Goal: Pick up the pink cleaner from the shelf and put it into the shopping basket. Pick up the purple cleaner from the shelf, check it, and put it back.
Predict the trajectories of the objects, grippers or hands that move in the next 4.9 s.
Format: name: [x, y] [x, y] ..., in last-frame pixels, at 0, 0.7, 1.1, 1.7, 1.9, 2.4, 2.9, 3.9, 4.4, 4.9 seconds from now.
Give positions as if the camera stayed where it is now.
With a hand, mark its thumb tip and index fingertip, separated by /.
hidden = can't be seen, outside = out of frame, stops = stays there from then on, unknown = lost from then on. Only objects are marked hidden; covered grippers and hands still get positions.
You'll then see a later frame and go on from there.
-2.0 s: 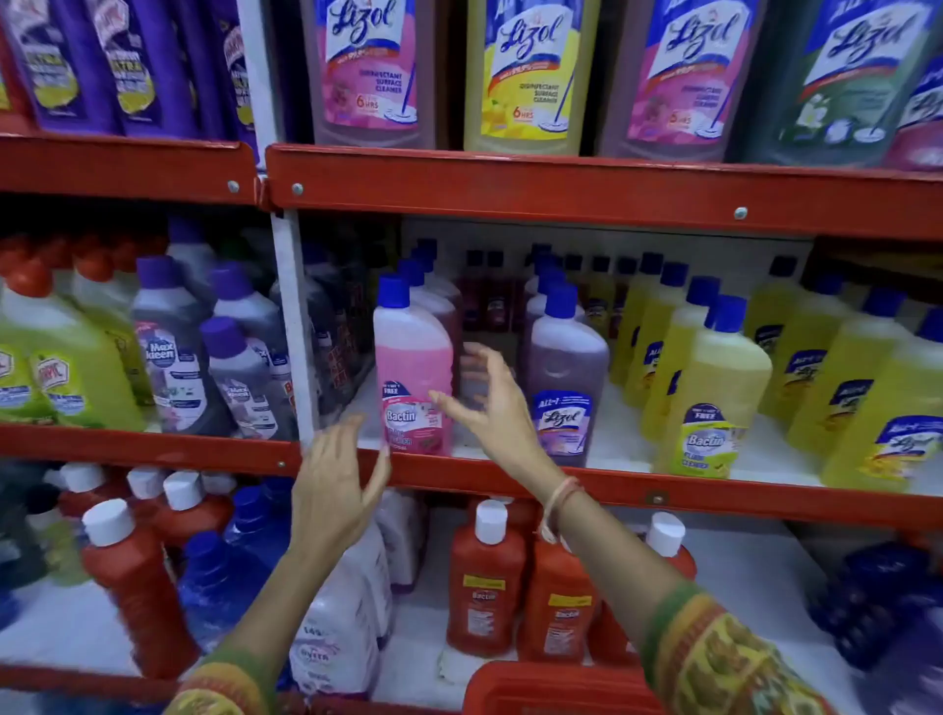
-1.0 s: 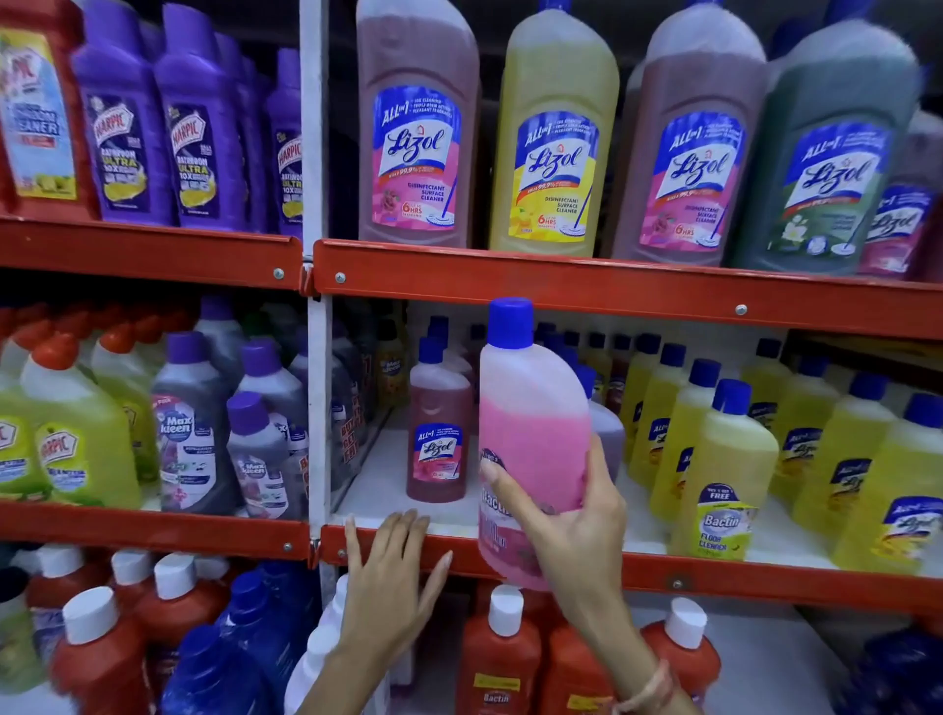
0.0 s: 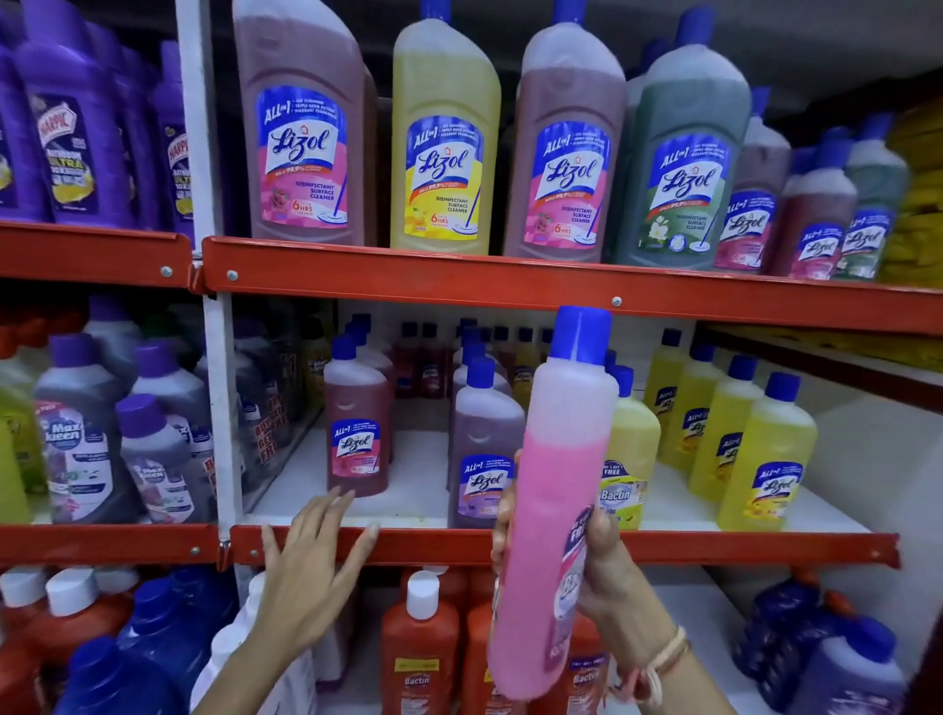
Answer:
pink Bactin cleaner bottle: [554, 504] [593, 606] outside outside outside outside hidden hidden hidden hidden
purple Lizol cleaner bottle: [486, 445] [486, 445] [486, 445] [486, 445] [486, 445] [486, 445] [486, 445] [545, 405] [553, 417] [546, 430]
left hand: [373, 528]/[356, 487] [600, 597]/[577, 536] outside outside outside outside [437, 528]/[417, 497] [442, 540]/[418, 520] [438, 561]/[414, 517] [446, 564]/[415, 524]
right hand: [546, 492]/[480, 466] [569, 649]/[570, 576] outside outside outside outside [504, 491]/[530, 442] [523, 458]/[581, 413] [537, 462]/[540, 409] [546, 474]/[521, 437]

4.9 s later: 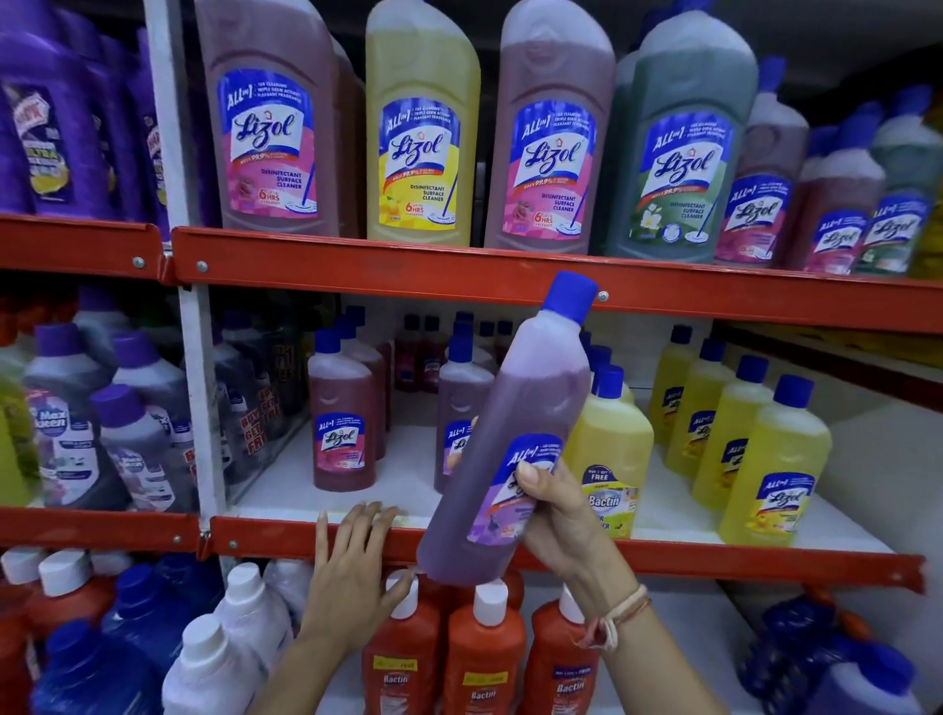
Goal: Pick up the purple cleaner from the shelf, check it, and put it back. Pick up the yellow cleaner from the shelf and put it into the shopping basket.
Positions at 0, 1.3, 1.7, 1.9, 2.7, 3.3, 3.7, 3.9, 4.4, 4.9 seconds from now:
purple Lizol cleaner bottle: [508, 435] [463, 446] [474, 444] stops
yellow Bactin cleaner bottle: [607, 457] [607, 457] [607, 457] [607, 457] [646, 432] [764, 498] [792, 563] [800, 565] [755, 559] [707, 714]
left hand: [415, 567]/[391, 524] [410, 553]/[394, 504] [495, 550]/[482, 514] [555, 548]/[544, 518] [574, 561]/[556, 519] [578, 572]/[552, 526] [580, 574]/[551, 525] [582, 568]/[552, 525] [800, 523]/[755, 470] outside/[687, 640]
right hand: [498, 483]/[486, 440] [443, 485]/[465, 455] [541, 490]/[556, 447] [611, 483]/[623, 444] [612, 463]/[650, 436] [781, 572]/[695, 506] [775, 598]/[670, 545] [777, 601]/[683, 545] [700, 634]/[673, 578] outside/[652, 689]

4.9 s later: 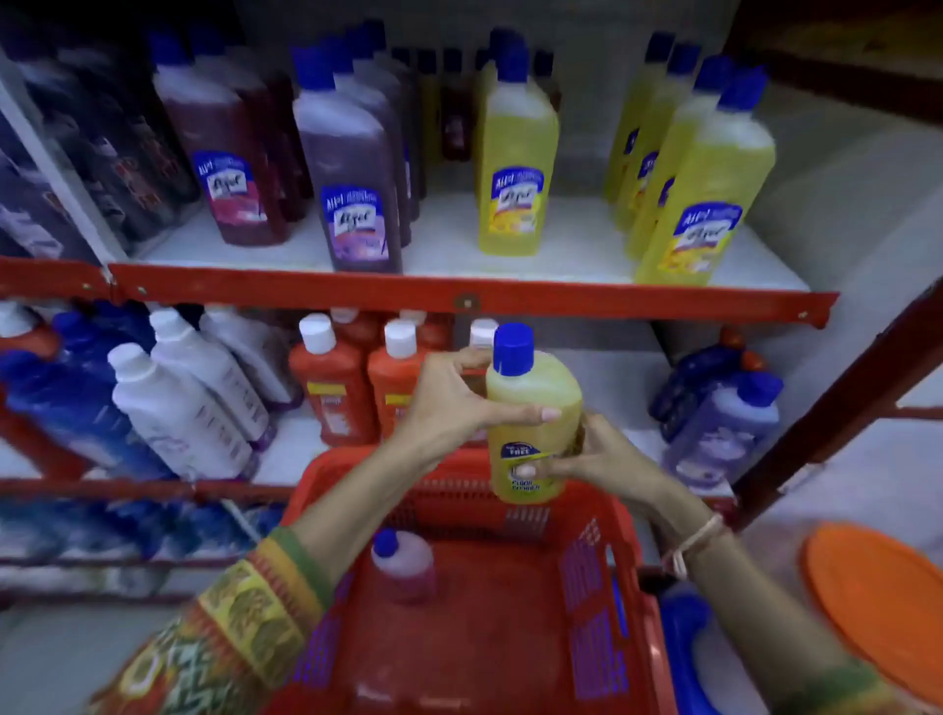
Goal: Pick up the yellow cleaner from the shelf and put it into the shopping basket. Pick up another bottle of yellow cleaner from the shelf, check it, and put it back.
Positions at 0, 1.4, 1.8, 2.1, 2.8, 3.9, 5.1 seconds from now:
yellow Bactin cleaner bottle: [530, 417] [479, 634] [477, 641] [477, 641] hidden hidden hidden
yellow Lizol cleaner bottle: [709, 186] [709, 186] [709, 186] [709, 186] [706, 215] [687, 172] [717, 208]
left hand: [549, 419]/[533, 367] [485, 676]/[479, 617] [440, 594]/[442, 534] [488, 416]/[493, 375] [513, 313]/[496, 294] [516, 333]/[497, 289] [519, 331]/[502, 293]
right hand: [521, 471]/[518, 414] [492, 675]/[493, 630] [511, 588]/[503, 540] [560, 406]/[563, 377] [670, 234]/[713, 213] [679, 165]/[711, 138] [701, 212]/[707, 192]

